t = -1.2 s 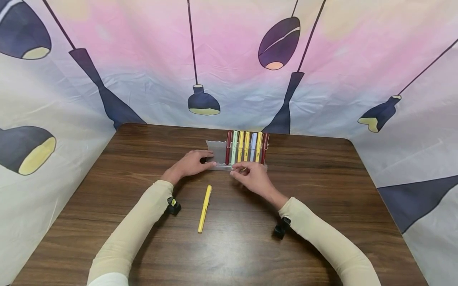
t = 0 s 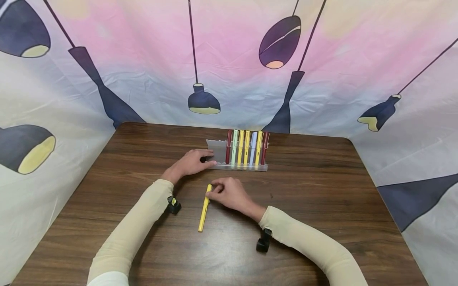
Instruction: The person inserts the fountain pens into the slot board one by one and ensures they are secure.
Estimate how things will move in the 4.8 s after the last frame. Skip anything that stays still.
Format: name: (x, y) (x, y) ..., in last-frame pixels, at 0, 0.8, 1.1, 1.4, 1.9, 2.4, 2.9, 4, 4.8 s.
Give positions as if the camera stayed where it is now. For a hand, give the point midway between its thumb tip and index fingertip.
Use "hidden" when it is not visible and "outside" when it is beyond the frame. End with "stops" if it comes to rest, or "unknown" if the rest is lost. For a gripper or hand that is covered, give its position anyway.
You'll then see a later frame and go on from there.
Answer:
yellow fountain pen: (205, 208) (205, 208) (205, 208) (206, 209) (208, 208) (217, 206) (227, 195) (231, 162) (227, 147)
right hand: (202, 190) (199, 190) (199, 191) (199, 191) (201, 191) (209, 187) (220, 177) (223, 145) (220, 132)

